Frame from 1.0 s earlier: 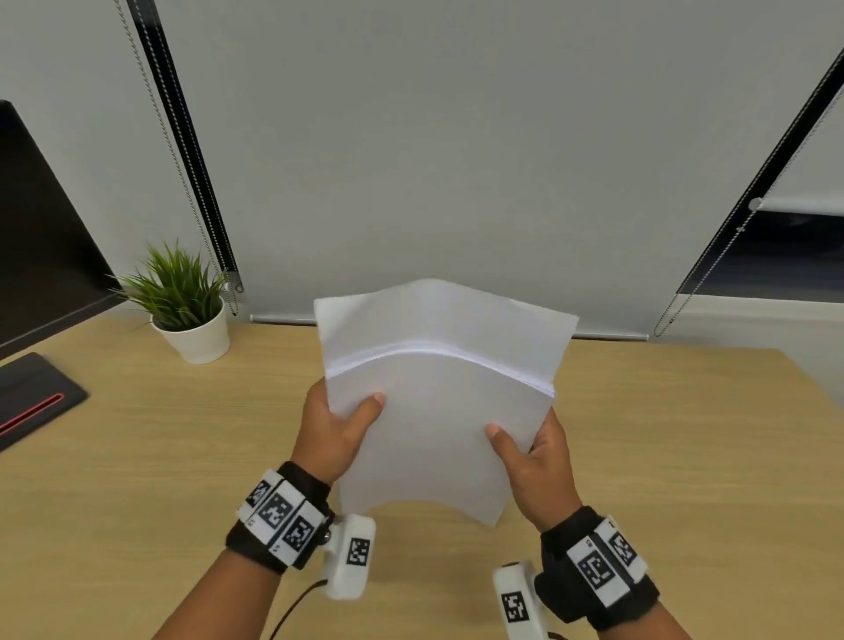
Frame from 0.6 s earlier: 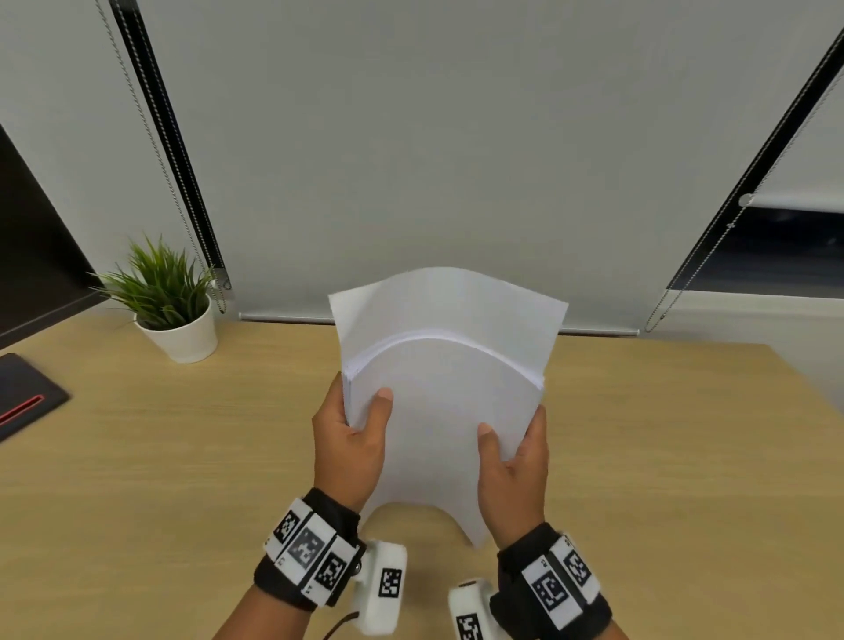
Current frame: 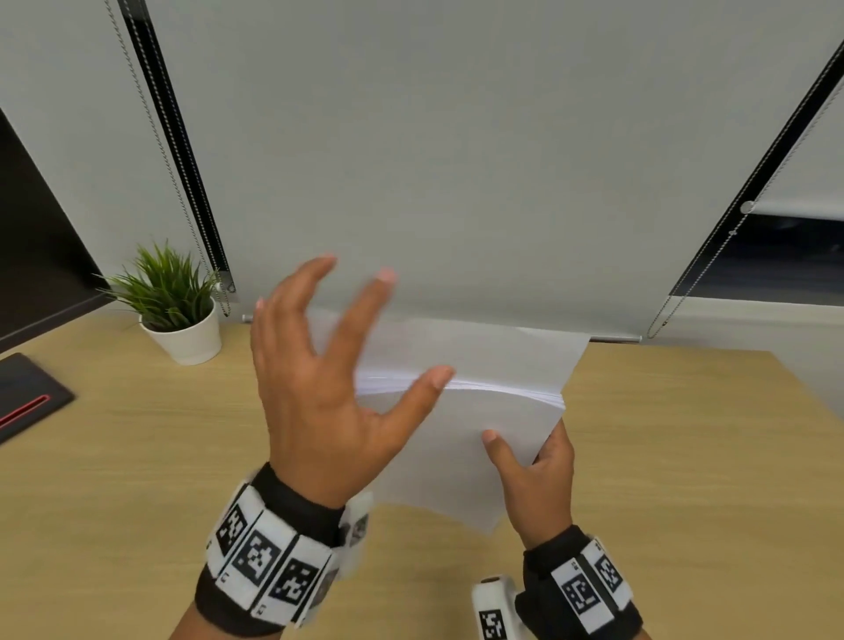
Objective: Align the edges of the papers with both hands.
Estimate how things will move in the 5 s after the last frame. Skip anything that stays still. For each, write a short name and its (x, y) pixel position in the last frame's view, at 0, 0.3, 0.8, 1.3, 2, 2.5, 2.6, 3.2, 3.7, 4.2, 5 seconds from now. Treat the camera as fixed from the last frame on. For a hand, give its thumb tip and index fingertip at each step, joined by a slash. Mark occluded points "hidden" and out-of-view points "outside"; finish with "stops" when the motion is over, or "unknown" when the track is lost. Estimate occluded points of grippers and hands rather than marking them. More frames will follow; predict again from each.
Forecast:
stack of white papers: (442, 425) (448, 441) (428, 441) (433, 437) (423, 428) (420, 417) (423, 396) (428, 408) (432, 428) (433, 423) (428, 429)
left hand: (441, 355)/(381, 273) (435, 401)/(412, 376) (308, 385)/(346, 352) (352, 340)/(349, 353) (324, 345)/(347, 358) (363, 421)/(365, 402) (370, 406)/(366, 383) (371, 410)/(349, 392) (344, 333)/(353, 362) (328, 336)/(355, 364) (312, 343)/(365, 353)
right hand: (486, 434)/(511, 403) (486, 437)/(511, 408) (498, 438)/(502, 401) (525, 375)/(516, 371) (493, 421)/(520, 375) (484, 445)/(486, 410) (485, 426)/(489, 400) (478, 446)/(490, 418) (522, 354)/(517, 383) (533, 353)/(513, 372) (545, 369)/(529, 364)

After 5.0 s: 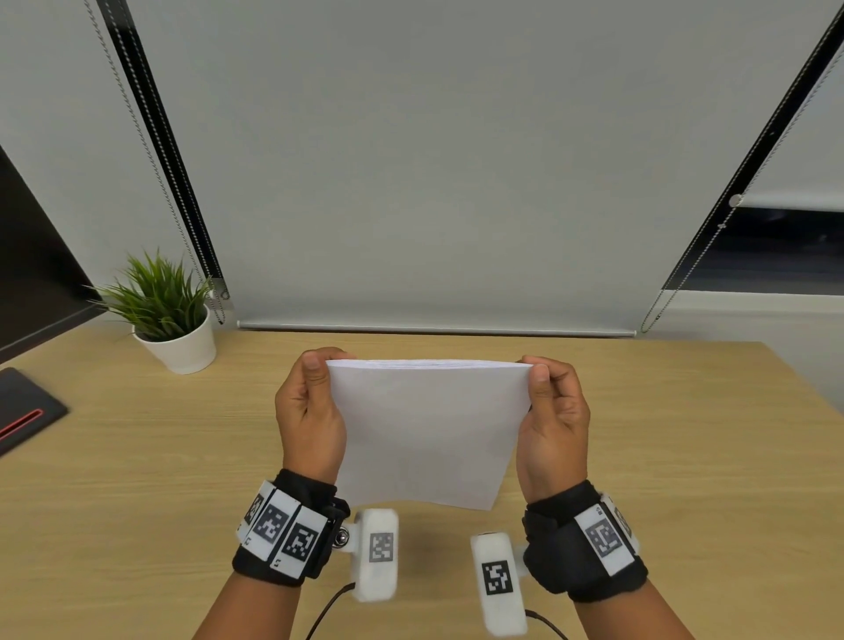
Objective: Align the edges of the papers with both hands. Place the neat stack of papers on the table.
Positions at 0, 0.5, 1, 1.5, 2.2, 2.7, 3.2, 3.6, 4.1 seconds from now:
stack of white papers: (426, 431) (427, 431) (422, 428) (423, 434) (419, 414) stops
left hand: (307, 349)/(360, 358) (307, 349)/(351, 349) (337, 364)/(344, 343) (361, 447)/(362, 426) (358, 436)/(356, 418) (347, 452)/(354, 432) (326, 444)/(334, 427) stops
right hand: (540, 369)/(524, 363) (542, 371)/(524, 366) (488, 432)/(495, 387) (484, 448)/(493, 408) (477, 462)/(478, 442) (478, 466)/(480, 442) (489, 460)/(485, 455) (481, 485)/(493, 455) (486, 450)/(488, 439)

